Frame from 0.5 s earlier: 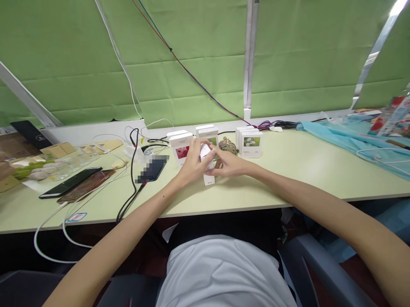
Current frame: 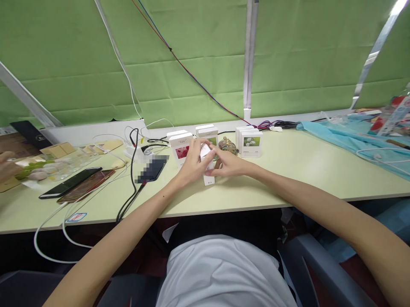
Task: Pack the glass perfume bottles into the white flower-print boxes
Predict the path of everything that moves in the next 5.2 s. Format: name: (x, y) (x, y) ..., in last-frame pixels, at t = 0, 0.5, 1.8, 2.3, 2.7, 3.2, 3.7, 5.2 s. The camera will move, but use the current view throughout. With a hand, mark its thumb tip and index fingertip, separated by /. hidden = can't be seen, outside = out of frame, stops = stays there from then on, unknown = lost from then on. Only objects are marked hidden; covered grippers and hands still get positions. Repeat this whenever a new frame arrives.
right hand: (205, 175)/(200, 144) (204, 175)/(200, 145) (205, 175)/(201, 152) (205, 175)/(200, 152) (204, 175)/(202, 153) (204, 175)/(200, 153) (206, 175)/(200, 149) (203, 176)/(201, 152)

